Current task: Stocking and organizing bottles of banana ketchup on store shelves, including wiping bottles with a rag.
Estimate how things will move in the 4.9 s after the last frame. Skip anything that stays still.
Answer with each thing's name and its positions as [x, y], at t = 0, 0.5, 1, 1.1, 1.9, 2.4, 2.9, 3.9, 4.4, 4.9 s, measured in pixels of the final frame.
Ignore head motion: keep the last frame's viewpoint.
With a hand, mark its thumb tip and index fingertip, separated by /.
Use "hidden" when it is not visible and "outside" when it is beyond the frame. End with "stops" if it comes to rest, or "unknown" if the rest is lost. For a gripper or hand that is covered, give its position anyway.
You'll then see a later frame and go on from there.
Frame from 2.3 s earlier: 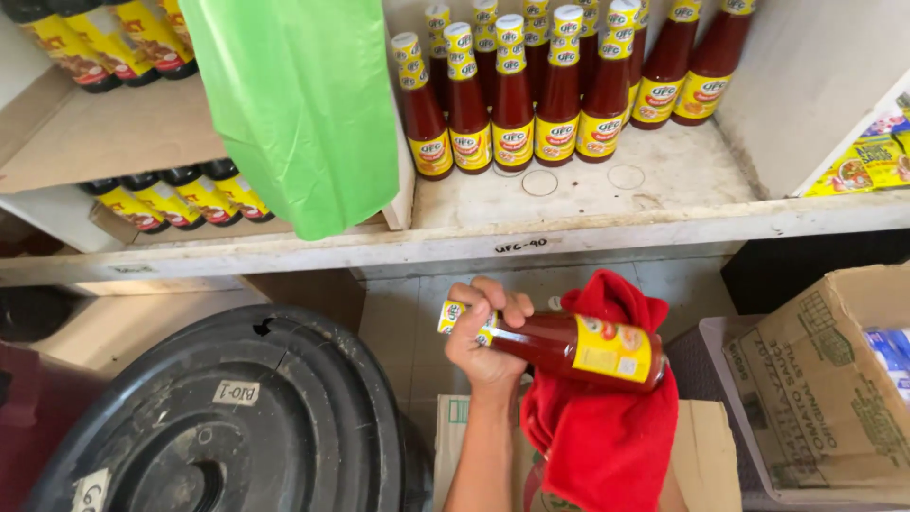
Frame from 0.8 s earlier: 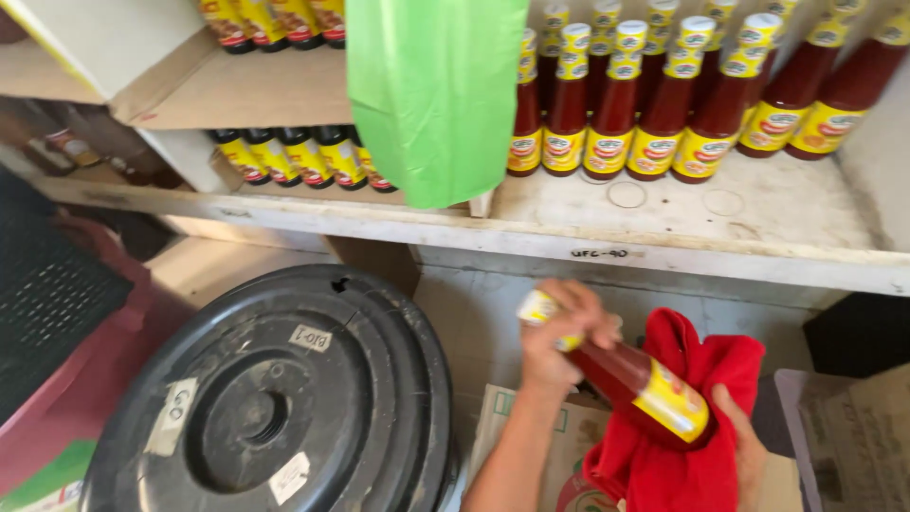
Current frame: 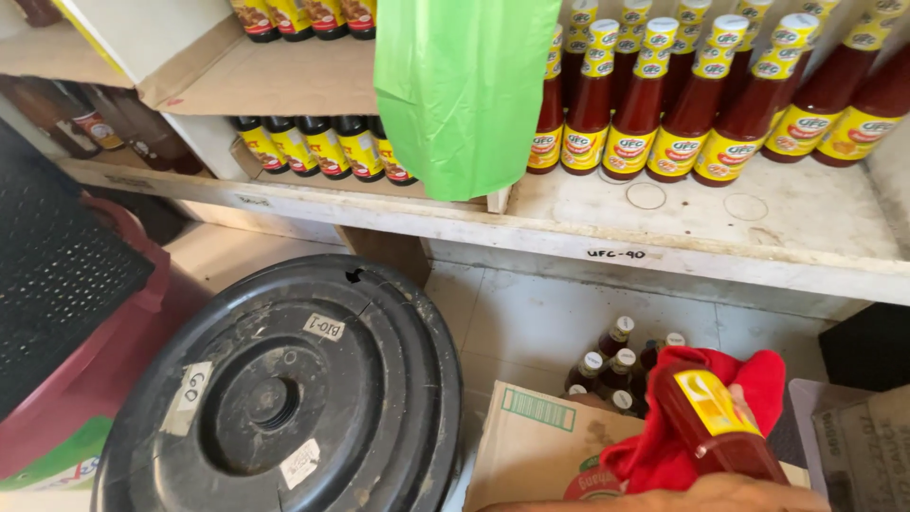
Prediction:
red rag: [718, 421] [734, 403] [717, 511] outside [717, 421] [720, 429] [699, 458] [778, 415] [715, 365] [735, 378]
banana ketchup bottle: [674, 412] [695, 433] [672, 414] [664, 411] [666, 404] [679, 410] [701, 416] [668, 384] [668, 399] [685, 410]

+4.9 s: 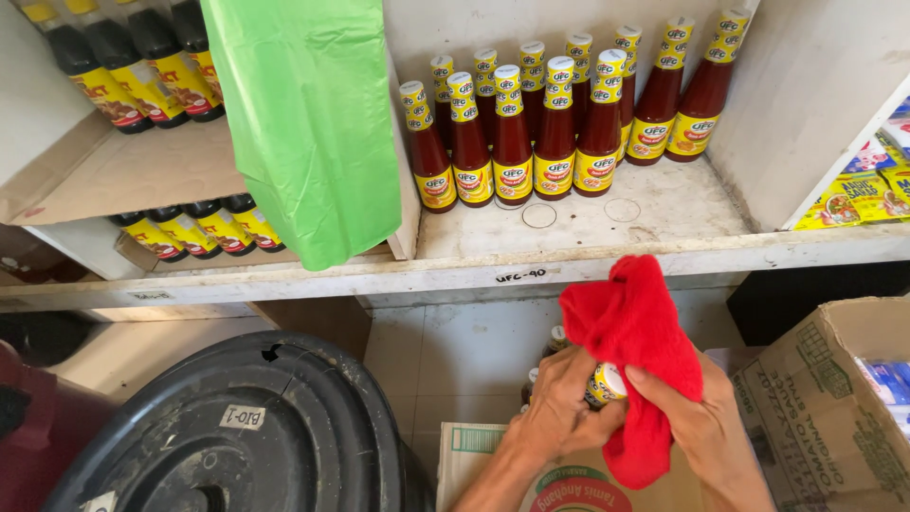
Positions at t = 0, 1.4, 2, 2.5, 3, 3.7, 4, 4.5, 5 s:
red rag: [637, 348] [645, 371] [678, 376] [704, 356] [691, 321] [683, 335] [679, 338] [675, 345] [676, 345]
banana ketchup bottle: [603, 387] [620, 369] [647, 199] [652, 137] [660, 128] [652, 130] [653, 128] [652, 130] [657, 114]
left hand: [619, 394]/[615, 359] [658, 374]/[639, 349] [653, 135]/[646, 125] [699, 77]/[684, 67] [706, 73]/[681, 57] [690, 71]/[655, 42] [686, 75]/[665, 21] [681, 80]/[663, 29] [676, 190]/[675, 162]
right hand: [638, 370]/[631, 343] [652, 357]/[634, 357] [693, 352]/[649, 344] [715, 358]/[674, 339] [697, 338]/[669, 315] [684, 349]/[657, 333] [679, 350]/[652, 338] [679, 358]/[649, 345] [681, 356]/[652, 345]

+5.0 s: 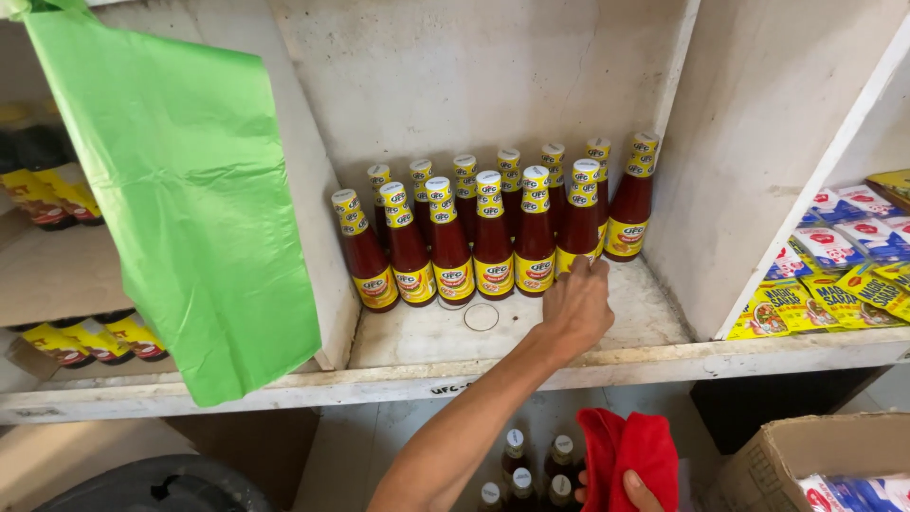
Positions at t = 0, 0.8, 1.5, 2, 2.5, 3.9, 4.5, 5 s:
red rag: [628, 455] [637, 463] [618, 469] outside outside outside outside outside
left hand: [604, 298]/[601, 271] [588, 291]/[590, 287] [625, 365]/[634, 342] [668, 458]/[675, 432] outside outside outside outside
right hand: [632, 470]/[606, 453] [637, 475]/[616, 453] [645, 468]/[618, 438] [676, 510]/[668, 468] outside outside outside outside

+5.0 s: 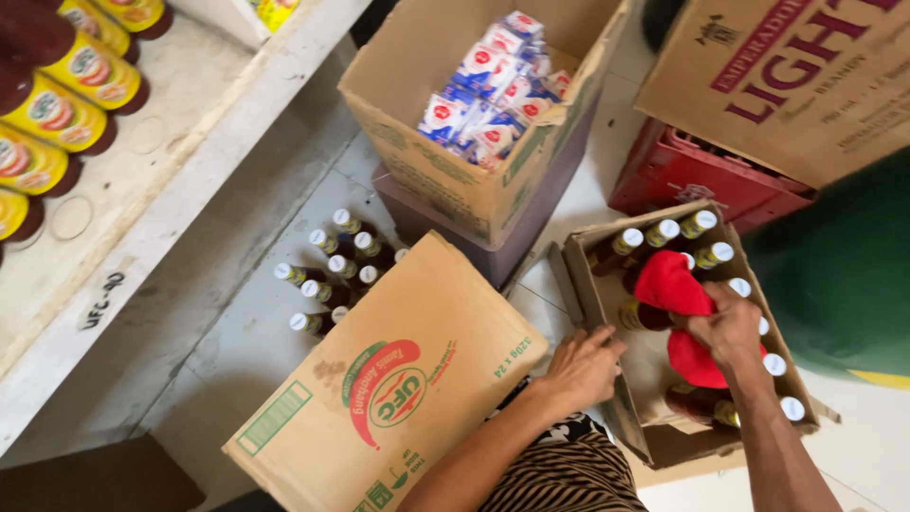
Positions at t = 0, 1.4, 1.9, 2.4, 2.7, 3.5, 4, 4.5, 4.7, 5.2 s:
red rag: [685, 313] [732, 253] [566, 281] [449, 251] [394, 271] [309, 240] [320, 318] [288, 299] [285, 303] [326, 341]
banana ketchup bottle: [648, 314] [646, 329] [527, 281] [457, 330] [388, 332] [344, 339] [309, 337] [302, 347] [317, 354] [293, 342]
left hand: [615, 378]/[622, 351] [642, 392]/[614, 317] [543, 351]/[528, 295] [470, 368]/[481, 324] [421, 360]/[385, 331] [377, 376]/[364, 341] [342, 381]/[338, 339] [333, 365]/[295, 348] [348, 384]/[348, 349] [330, 376]/[286, 343]
right hand: [679, 314]/[692, 295] [724, 262]/[735, 233] [547, 293]/[559, 229] [442, 266]/[404, 228] [365, 300]/[365, 263] [272, 260]/[271, 204] [291, 341]/[265, 314] [263, 348]/[261, 299] [272, 330]/[242, 314] [286, 363]/[273, 325]

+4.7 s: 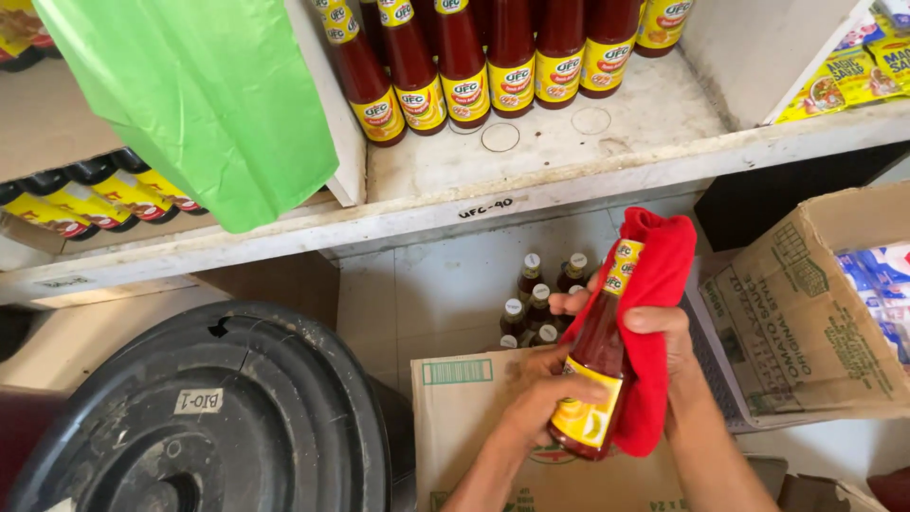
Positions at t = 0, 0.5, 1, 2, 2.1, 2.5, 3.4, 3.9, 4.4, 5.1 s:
red rag: [651, 306] [631, 351] [650, 341] [621, 310] [613, 325] [656, 368] [630, 386] [677, 348] [596, 402] [621, 387]
banana ketchup bottle: [599, 348] [591, 326] [605, 325] [579, 329] [560, 310] [540, 298] [559, 316] [558, 316] [541, 319] [560, 320]
left hand: [598, 388]/[602, 361] [614, 376]/[586, 321] [598, 369]/[585, 322] [594, 375]/[568, 299] [576, 358]/[549, 285] [576, 323]/[555, 295] [604, 349]/[563, 286] [588, 328]/[552, 277] [524, 311]/[542, 283] [505, 294]/[559, 282]
right hand: [632, 317]/[595, 282] [607, 342]/[580, 300] [678, 290]/[601, 280] [596, 304]/[595, 287] [589, 332]/[590, 310] [596, 376]/[618, 346] [654, 323]/[617, 310] [667, 341]/[682, 318] [625, 324]/[600, 312] [640, 333]/[629, 315]

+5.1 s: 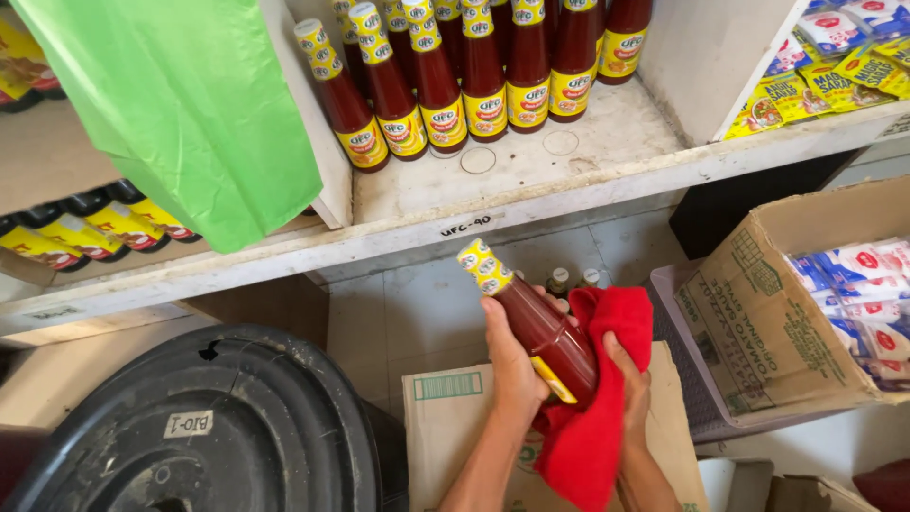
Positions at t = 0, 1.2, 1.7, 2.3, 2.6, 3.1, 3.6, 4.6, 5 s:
red rag: [600, 391] [568, 342] [597, 299] [574, 380] [602, 401] [610, 392] [604, 415] [641, 350] [634, 356]
banana ketchup bottle: [537, 327] [525, 316] [579, 392] [513, 326] [548, 341] [542, 323] [548, 328] [519, 309] [515, 317]
left hand: [484, 304]/[536, 291] [497, 316]/[537, 308] [545, 334]/[593, 352] [473, 308]/[522, 307] [497, 323]/[524, 298] [507, 282]/[524, 282] [509, 308]/[540, 284] [473, 280]/[500, 277] [456, 284]/[501, 281]
right hand: [614, 338]/[604, 322] [549, 354]/[546, 328] [586, 268]/[563, 270] [542, 406]/[561, 370] [629, 348]/[609, 325] [649, 340]/[594, 312] [644, 336]/[605, 316] [619, 372]/[619, 358] [607, 378]/[612, 353]

